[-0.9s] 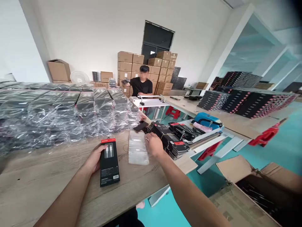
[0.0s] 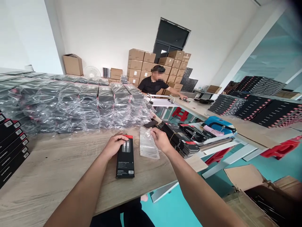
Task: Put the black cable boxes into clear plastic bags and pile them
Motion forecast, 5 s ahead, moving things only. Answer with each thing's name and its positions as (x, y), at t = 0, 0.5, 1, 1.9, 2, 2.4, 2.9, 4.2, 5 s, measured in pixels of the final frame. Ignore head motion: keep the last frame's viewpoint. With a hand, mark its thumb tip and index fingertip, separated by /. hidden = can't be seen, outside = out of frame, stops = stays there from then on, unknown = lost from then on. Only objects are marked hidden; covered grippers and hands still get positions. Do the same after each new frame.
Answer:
black cable box with red top: (126, 158) (137, 172) (131, 167) (131, 162) (131, 162) (131, 161) (131, 162) (124, 166) (125, 159)
clear plastic bag: (148, 143) (150, 136) (143, 136) (139, 136) (139, 135) (140, 136) (138, 136) (135, 135) (138, 133)
left hand: (125, 142)/(128, 140) (141, 155)/(146, 148) (135, 140)/(138, 146) (135, 143)/(135, 143) (135, 143)/(135, 143) (135, 140)/(136, 139) (133, 142)/(134, 142) (133, 147)/(128, 139) (130, 141)/(129, 137)
right hand: (151, 131)/(151, 134) (157, 123)/(157, 127) (143, 129)/(142, 130) (135, 145)/(138, 145) (137, 142)/(139, 143) (136, 142)/(139, 143) (141, 136)/(142, 137) (139, 139)/(136, 139) (141, 136)/(142, 139)

